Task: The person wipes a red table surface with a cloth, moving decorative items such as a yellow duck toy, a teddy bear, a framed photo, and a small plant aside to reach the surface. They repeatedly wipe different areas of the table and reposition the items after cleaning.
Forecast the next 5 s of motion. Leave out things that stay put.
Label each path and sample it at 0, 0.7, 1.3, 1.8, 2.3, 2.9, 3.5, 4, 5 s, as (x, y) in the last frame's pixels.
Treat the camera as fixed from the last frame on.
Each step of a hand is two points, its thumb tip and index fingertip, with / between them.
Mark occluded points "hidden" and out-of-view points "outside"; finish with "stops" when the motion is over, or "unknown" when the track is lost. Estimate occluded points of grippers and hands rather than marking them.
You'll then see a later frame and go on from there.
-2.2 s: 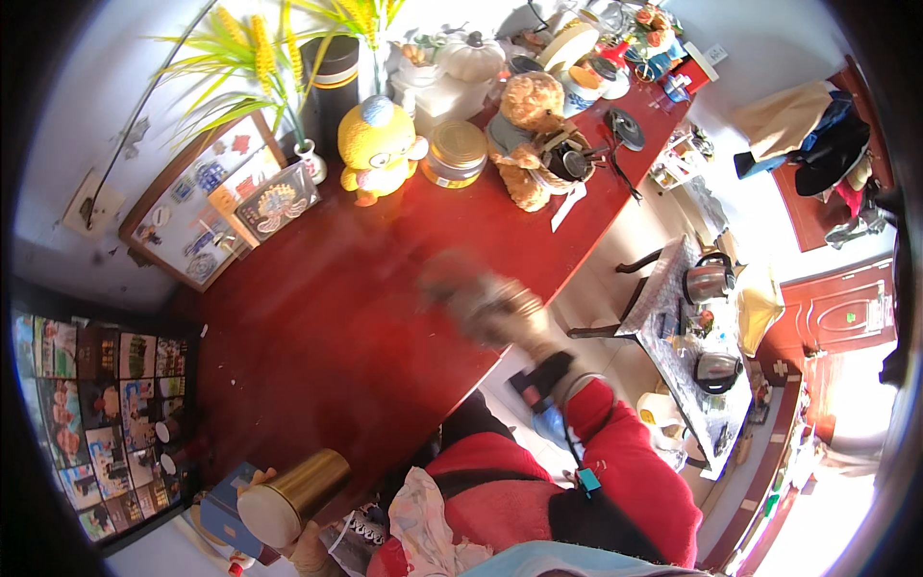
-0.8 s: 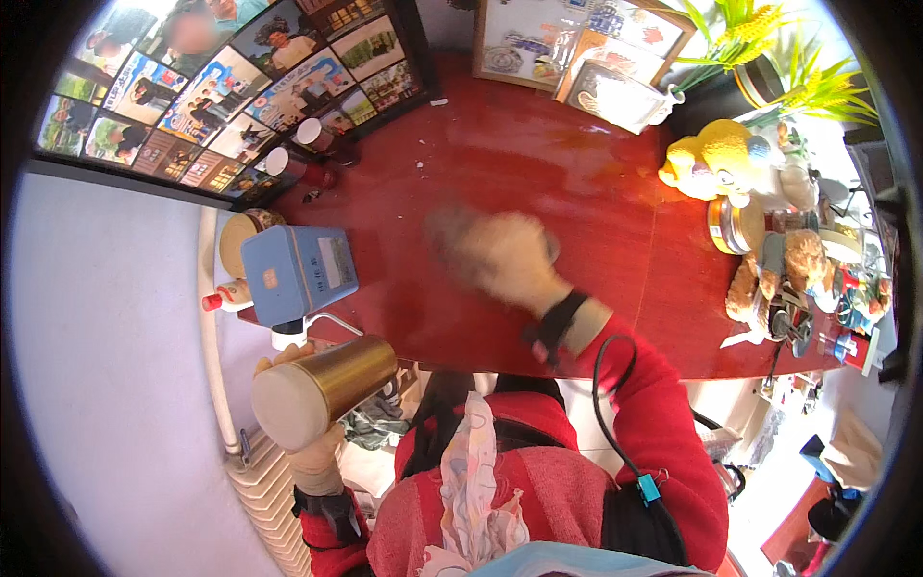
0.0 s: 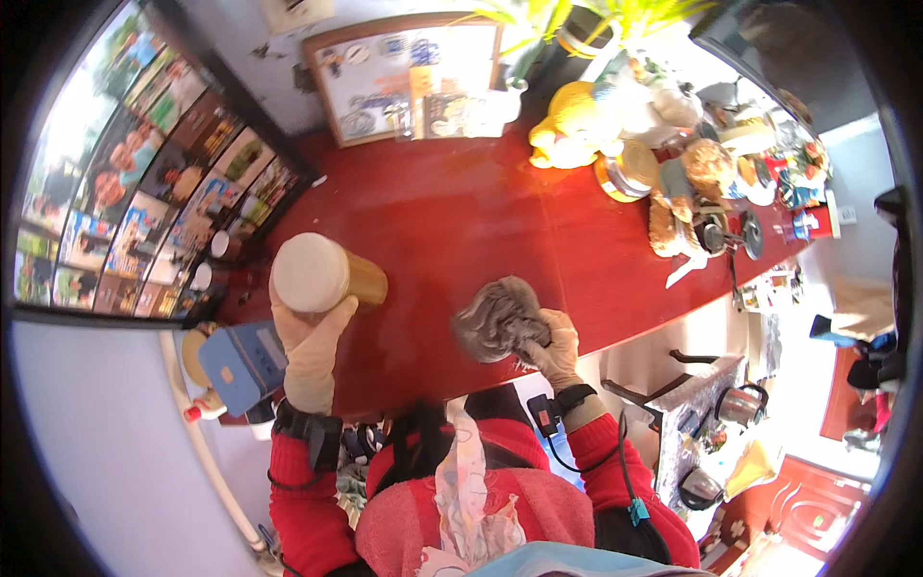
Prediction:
gold tumbler with white lid: (329, 276) (606, 194) stops
gray-brown cloth: (499, 320) (538, 318) (576, 290) (602, 264) (597, 270) (550, 299) (524, 304) (552, 293) (505, 237)
green cloth: (350, 490) (350, 490) (350, 490) (365, 495) (376, 521) (428, 470) (472, 222) (473, 322) (574, 336)
left hand: (352, 305)/(290, 250) (621, 223)/(602, 169) (558, 343)/(527, 303) (400, 470)/(386, 487) (396, 517)/(392, 517) (407, 521)/(366, 501) (485, 255)/(458, 208) (466, 371)/(458, 324) (488, 375)/(504, 351)
right hand: (522, 344)/(531, 316) (559, 341)/(573, 316) (584, 329)/(586, 295) (600, 302)/(603, 257) (594, 314)/(582, 278) (577, 329)/(576, 297) (560, 336)/(565, 302) (582, 309)/(591, 282) (576, 360)/(580, 344)

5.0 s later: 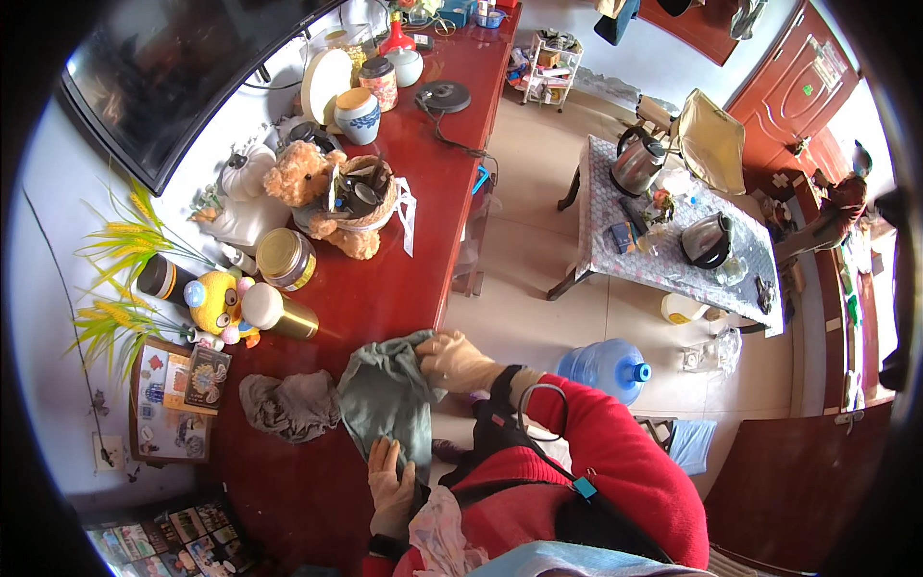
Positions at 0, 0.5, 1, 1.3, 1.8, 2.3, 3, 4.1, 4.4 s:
gray-brown cloth: (290, 405) (290, 405) (290, 405) (290, 405) (290, 405) (290, 405) (290, 405) (339, 506) (330, 512)
green cloth: (387, 397) (383, 366) (362, 370) (370, 395) (394, 394) (405, 391) (354, 379) (310, 433) (357, 334)
left hand: (405, 465)/(392, 443) (410, 450)/(398, 433) (398, 464)/(386, 452) (395, 469)/(382, 462) (531, 455)/(532, 455) (565, 422)/(564, 422) (376, 472)/(346, 481) (394, 522)/(375, 513) (320, 436)/(276, 426)
right hand: (437, 383)/(425, 371) (393, 410)/(370, 376) (413, 375)/(392, 360) (409, 336)/(381, 327) (392, 326)/(365, 317) (399, 326)/(368, 317) (415, 343)/(381, 339) (357, 416)/(328, 404) (404, 343)/(385, 319)

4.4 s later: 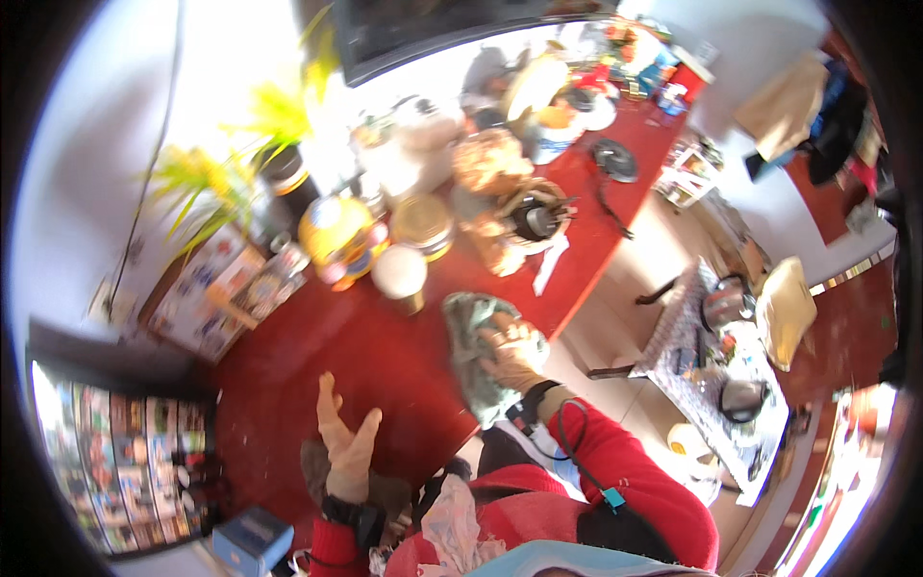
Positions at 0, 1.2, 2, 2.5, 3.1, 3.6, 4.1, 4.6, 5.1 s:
gold tumbler with white lid: (401, 278) (342, 440) (392, 268) (400, 275) stops
gray-brown cloth: (353, 483) (353, 483) (353, 483) (353, 483) (384, 575) (381, 559) (353, 503) (324, 439) (324, 439)
green cloth: (483, 351) (446, 329) (476, 373) (407, 410) (355, 527) (414, 429) (314, 391) (474, 374) (513, 366)
left hand: (376, 416)/(331, 383) (376, 441)/(325, 426) (425, 283)/(382, 262) (387, 415)/(338, 405) outside outside/(376, 572) (367, 536)/(347, 522) (329, 449)/(303, 430) (413, 390)/(414, 368)
right hand: (484, 363)/(480, 333) (406, 330)/(397, 297) (492, 402)/(473, 379) (425, 398)/(400, 377) (378, 519)/(358, 525) (457, 414)/(449, 386) (318, 340)/(308, 313) (480, 357)/(480, 327) (491, 398)/(509, 346)

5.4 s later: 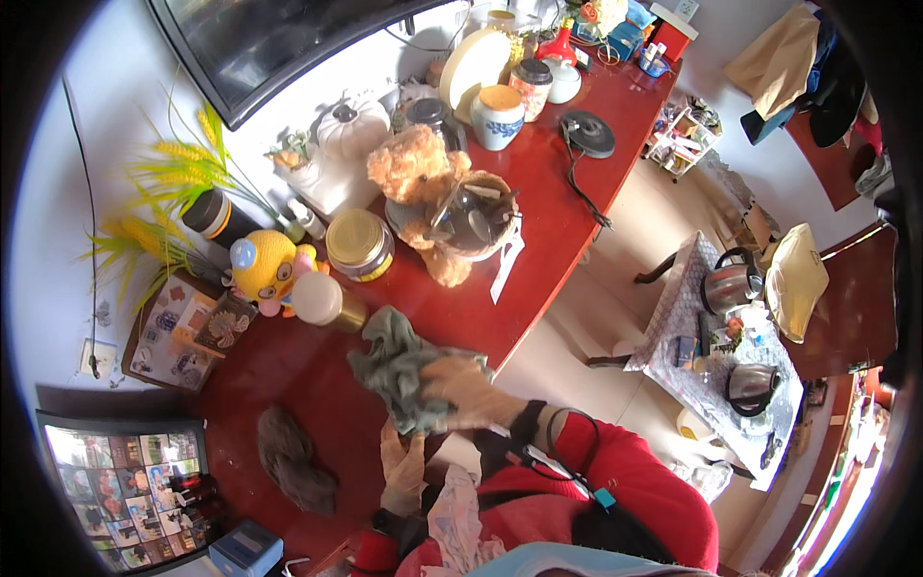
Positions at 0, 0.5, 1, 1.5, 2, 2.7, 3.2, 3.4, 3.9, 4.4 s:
gray-brown cloth: (296, 460) (296, 460) (296, 460) (296, 460) (296, 460) (296, 460) (296, 460) (287, 449) (270, 549) (267, 546)
green cloth: (404, 371) (434, 385) (585, 286) (565, 262) (370, 417) (348, 411) (322, 446) stops
blue tin box: (247, 552) (247, 552) (247, 552) (247, 552) (247, 552) (245, 550) (270, 542) (281, 541) hidden hidden
left hand: (419, 430)/(400, 403) (411, 447)/(402, 424) (393, 440)/(385, 424) (395, 438)/(386, 427) (410, 454)/(396, 440) (258, 547)/outside (295, 553)/(252, 568) (310, 553)/(259, 566) (329, 559)/(299, 545) (312, 553)/(280, 543)
right hand: (437, 428)/(419, 392) (453, 407)/(417, 381) (594, 297)/(598, 258) (560, 264)/(548, 234) (409, 396)/(370, 365) (381, 403)/(344, 384) (333, 423)/(296, 390) (321, 483)/(287, 469) (308, 575)/(294, 574) (297, 566)/(288, 561)

